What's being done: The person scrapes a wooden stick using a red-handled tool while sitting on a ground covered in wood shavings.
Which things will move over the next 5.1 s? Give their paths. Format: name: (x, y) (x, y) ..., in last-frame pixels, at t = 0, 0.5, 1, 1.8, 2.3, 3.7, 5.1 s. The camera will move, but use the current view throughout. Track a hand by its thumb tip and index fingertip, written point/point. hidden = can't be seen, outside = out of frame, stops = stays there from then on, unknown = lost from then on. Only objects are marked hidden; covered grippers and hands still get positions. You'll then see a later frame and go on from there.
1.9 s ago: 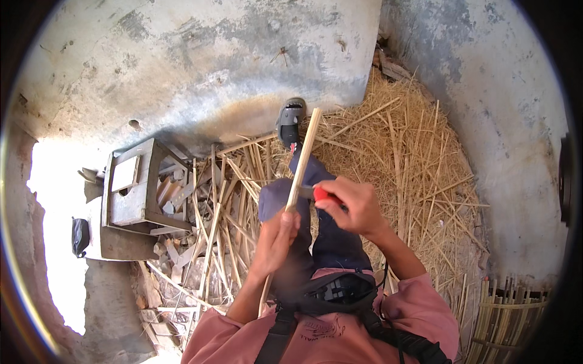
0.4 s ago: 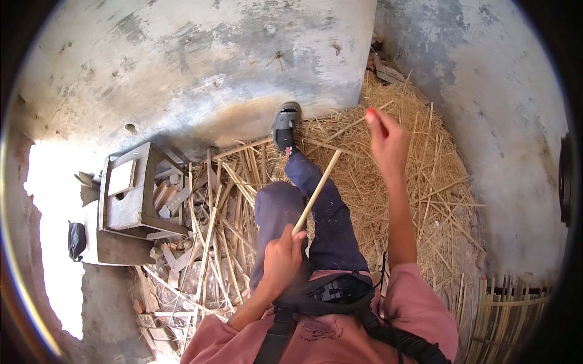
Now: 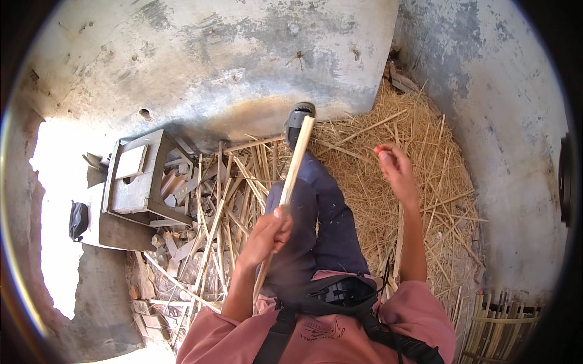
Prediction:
long flat bamboo stick: (289, 189) (270, 208) (231, 211) (292, 247) (314, 257) (320, 255) (312, 252)
red utility knife: (383, 153) (381, 202) (434, 215) (358, 261) (329, 279) (374, 233) (338, 255)
left hand: (276, 205)/(281, 231) (269, 218)/(277, 235) (239, 218)/(243, 222) (289, 265)/(297, 251) (306, 286)/(312, 258) (321, 272)/(303, 265) (318, 271)/(298, 251)
right hand: (381, 153)/(376, 150) (379, 207)/(373, 202) (433, 209)/(428, 193) (352, 270)/(353, 251) (327, 288)/(325, 269) (364, 242)/(372, 225) (335, 263)/(338, 247)

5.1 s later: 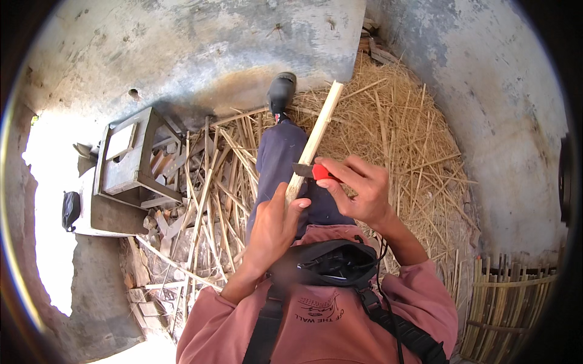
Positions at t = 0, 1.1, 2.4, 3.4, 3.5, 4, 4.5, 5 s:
long flat bamboo stick: (297, 182) (293, 181) (305, 166) (304, 167) (304, 166) (303, 161) stops
red utility knife: (322, 172) (373, 130) (323, 180) (319, 180) (320, 178) (319, 172) stops
left hand: (304, 198)/(284, 185) (300, 198)/(284, 189) (315, 188)/(311, 177) (318, 187)/(310, 182) (318, 184)/(309, 184) (316, 179)/(302, 190) (315, 180)/(304, 181) (317, 178)/(303, 187)
right hand: (321, 182)/(320, 162) (371, 135)/(382, 127) (316, 190)/(322, 170) (315, 188)/(318, 170) (316, 186)/(319, 169) (316, 179)/(320, 161) stops

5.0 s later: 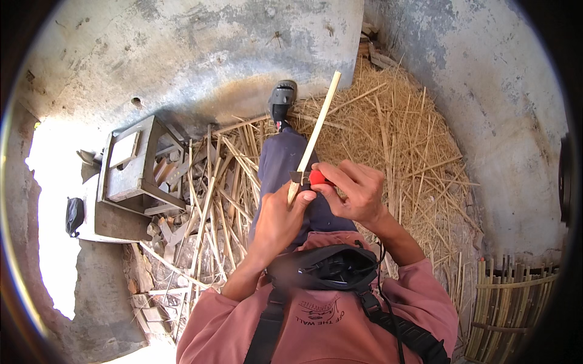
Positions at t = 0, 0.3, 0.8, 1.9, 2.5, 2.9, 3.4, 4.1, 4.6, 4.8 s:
long flat bamboo stick: (302, 167) (301, 166) (306, 200) (319, 171) (311, 159) (307, 161) (308, 161) (306, 156) (309, 168) (303, 160)
red utility knife: (318, 178) (319, 176) (382, 105) (370, 122) (326, 170) (320, 177) (319, 179) (321, 169) (362, 119) (333, 157)
left hand: (315, 187)/(302, 196) (315, 188)/(299, 199) (315, 212)/(300, 221) (318, 188)/(313, 192) (308, 180)/(309, 185) (321, 193)/(310, 178) (323, 189)/(312, 175) (320, 178)/(313, 173) (314, 184)/(302, 185) (318, 183)/(302, 175)
right hand: (315, 184)/(319, 168) (315, 181)/(320, 166) (375, 105)/(376, 101) (349, 125)/(341, 121) (319, 180)/(322, 162) (315, 187)/(317, 165) (315, 186)/(316, 165) (318, 177)/(317, 156) (348, 127)/(352, 115) (327, 163)/(330, 148)

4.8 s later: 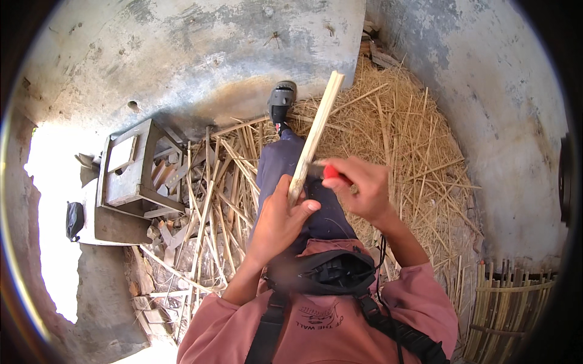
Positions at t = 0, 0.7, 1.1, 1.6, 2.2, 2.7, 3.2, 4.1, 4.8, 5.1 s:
red utility knife: (332, 172) (343, 162) (321, 179) (357, 153) (323, 182) (319, 185) (318, 180) (341, 156) (319, 184) (318, 185)
left hand: (316, 198)/(300, 189) (309, 191)/(303, 194) (309, 193)/(306, 188) (305, 186)/(309, 177) (320, 195)/(312, 171) (316, 194)/(311, 180) (313, 191)/(306, 176) (295, 184)/(294, 168) (315, 198)/(299, 173) (312, 196)/(296, 172)
right hand: (325, 178)/(329, 162) (332, 168)/(338, 153) (318, 187)/(319, 174) (350, 156)/(352, 152) (318, 192)/(323, 175) (313, 195)/(321, 177) (312, 189)/(320, 172) (335, 161)/(339, 150) (315, 193)/(318, 176) (315, 193)/(318, 178)

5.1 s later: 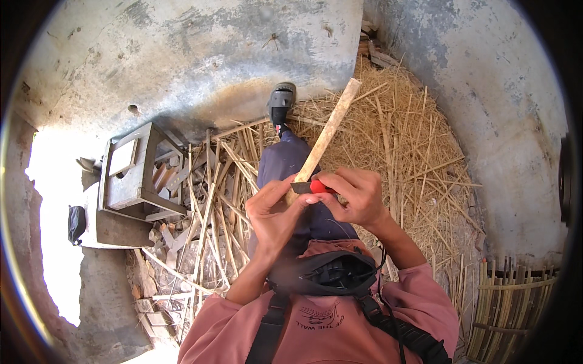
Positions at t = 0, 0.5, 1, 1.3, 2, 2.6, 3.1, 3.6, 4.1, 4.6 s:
long flat bamboo stick: (304, 175) (304, 173) (302, 173) (281, 182) (295, 175) (297, 172) stops
red utility knife: (319, 187) (319, 183) (319, 178) (376, 120) (342, 172) (338, 176) (317, 183) (321, 185) (324, 184) (326, 179)
left hand: (313, 197)/(297, 174) (313, 194)/(297, 172) (309, 194)/(296, 174) (287, 193)/(280, 180) (284, 179)/(308, 185) (296, 183)/(304, 174) (315, 197)/(300, 167) (315, 195)/(297, 170) (314, 192)/(301, 179) (311, 187)/(303, 175)
right hand: (316, 194)/(319, 179) (316, 189)/(321, 176) (331, 167)/(337, 157) (368, 124)/(368, 117) (340, 176)/(336, 166) (330, 185)/(331, 165) (319, 193)/(319, 181) (318, 198)/(320, 187) (318, 195)/(317, 183) (321, 189)/(320, 177)

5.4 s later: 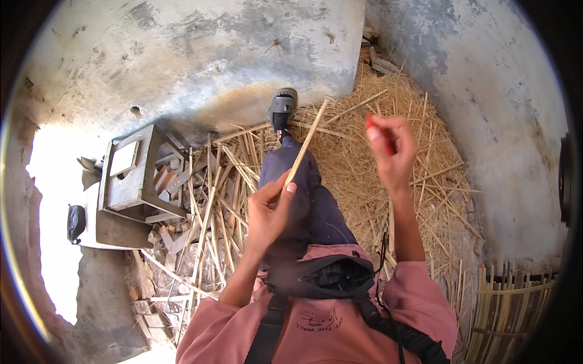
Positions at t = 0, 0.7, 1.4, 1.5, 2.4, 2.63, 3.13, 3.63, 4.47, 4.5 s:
long flat bamboo stick: (290, 179) (302, 177) (303, 174) (302, 173) (290, 178) (299, 175) (298, 175) (298, 170) (285, 188) (285, 185)
red utility knife: (376, 129) (321, 186) (326, 181) (327, 179) (331, 168) (317, 184) (317, 186) (317, 180) (390, 118) (382, 125)
left hand: (294, 186)/(290, 172) (318, 198)/(308, 176) (314, 190)/(306, 175) (316, 189)/(306, 174) (291, 189)/(287, 164) (304, 196)/(300, 167) (312, 194)/(303, 169) (310, 188)/(304, 176) (289, 197)/(283, 177) (288, 195)/(283, 174)
right hand: (369, 129)/(373, 123) (318, 196)/(317, 188) (320, 189)/(318, 178) (322, 187)/(319, 177) (328, 172)/(336, 163) (312, 194)/(315, 185) (312, 195)/(310, 187) (313, 191)/(311, 179) (381, 115)/(383, 112) (371, 125)/(375, 120)

